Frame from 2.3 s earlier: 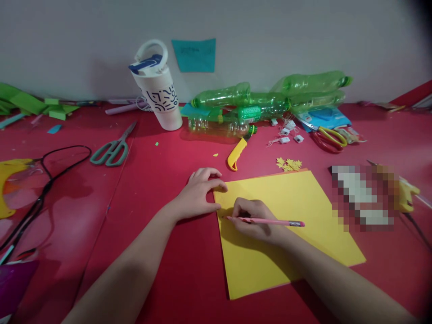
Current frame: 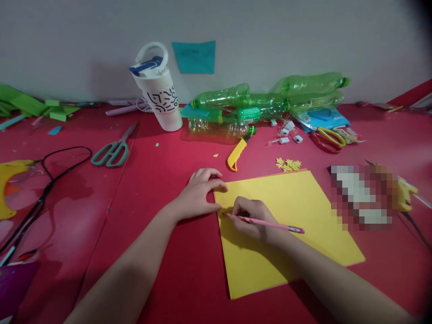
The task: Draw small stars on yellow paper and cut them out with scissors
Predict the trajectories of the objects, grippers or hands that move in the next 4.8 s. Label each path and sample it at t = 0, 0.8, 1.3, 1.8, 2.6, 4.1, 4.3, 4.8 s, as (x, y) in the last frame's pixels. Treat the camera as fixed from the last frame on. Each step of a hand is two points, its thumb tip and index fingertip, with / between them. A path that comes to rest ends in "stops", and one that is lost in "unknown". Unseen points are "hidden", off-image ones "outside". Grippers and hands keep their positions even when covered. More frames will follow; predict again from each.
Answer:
pink pencil: (265, 223) (268, 226) (272, 225) (267, 232) (277, 211) (272, 237) stops
left hand: (208, 206)/(213, 194) (209, 206)/(212, 194) (207, 206)/(212, 194) (207, 206)/(212, 195) (207, 207)/(212, 194) (210, 222)/(213, 197) stops
right hand: (219, 218)/(224, 222) (223, 216)/(225, 219) (226, 216)/(230, 219) (223, 223)/(224, 226) (226, 211)/(230, 216) (224, 231)/(228, 236) (223, 227)/(228, 233) (224, 225)/(228, 232)

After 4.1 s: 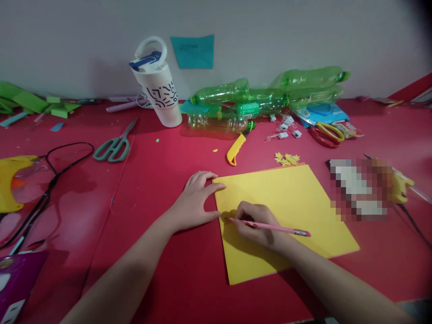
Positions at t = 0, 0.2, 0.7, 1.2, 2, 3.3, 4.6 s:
pink pencil: (269, 227) (269, 226) (269, 227) (274, 229) (271, 229) (273, 230) (269, 238)

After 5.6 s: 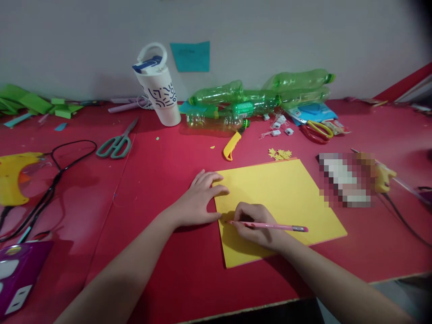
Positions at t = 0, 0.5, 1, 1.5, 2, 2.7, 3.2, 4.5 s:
pink pencil: (268, 226) (266, 227) (268, 227) (269, 229) (272, 230) (267, 229) (264, 231) (272, 234)

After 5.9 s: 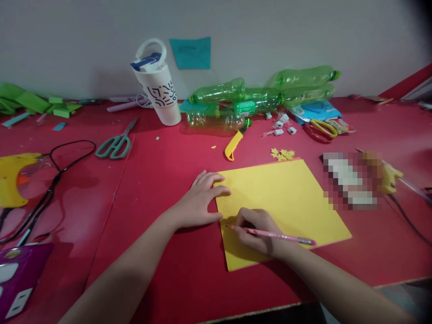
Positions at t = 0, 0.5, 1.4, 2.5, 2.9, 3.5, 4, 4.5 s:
pink pencil: (271, 235) (282, 234) (279, 245) (283, 250) (287, 250) (282, 249) (278, 251) (286, 251)
left hand: (209, 216)/(216, 197) (210, 213)/(218, 191) (215, 230)/(223, 196) unknown
right hand: (224, 228)/(227, 232) (231, 233)/(230, 232) (232, 243)/(233, 248) (234, 240)/(235, 244) (238, 245)/(237, 248) (234, 242)/(232, 248) (231, 242)/(230, 247) (236, 238)/(236, 243)

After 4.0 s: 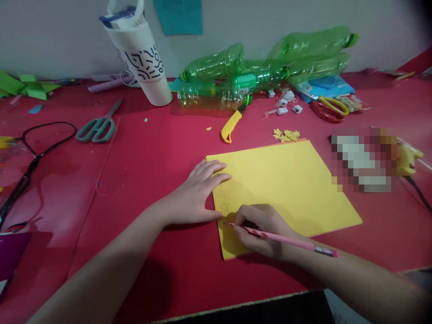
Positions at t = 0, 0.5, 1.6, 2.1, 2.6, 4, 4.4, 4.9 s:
pink pencil: (281, 238) (291, 238) (285, 245) (288, 214) (303, 297) (288, 234) stops
right hand: (228, 229)/(226, 235) (234, 225)/(234, 231) (229, 237)/(228, 241) (227, 211)/(230, 222) (256, 264)/(245, 257) (231, 237)/(229, 241) stops

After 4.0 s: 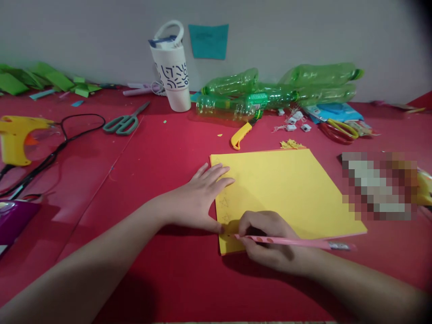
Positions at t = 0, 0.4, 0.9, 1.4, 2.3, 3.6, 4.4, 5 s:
pink pencil: (294, 242) (290, 240) (291, 240) (293, 240) (300, 242) (289, 246) (302, 246) (302, 254)
right hand: (231, 240)/(230, 243) (230, 241)/(232, 247) (229, 238)/(233, 244) (229, 234)/(234, 240) (237, 242)/(241, 249) (227, 242)/(229, 246) (233, 236)/(239, 242) (234, 241)/(236, 248)

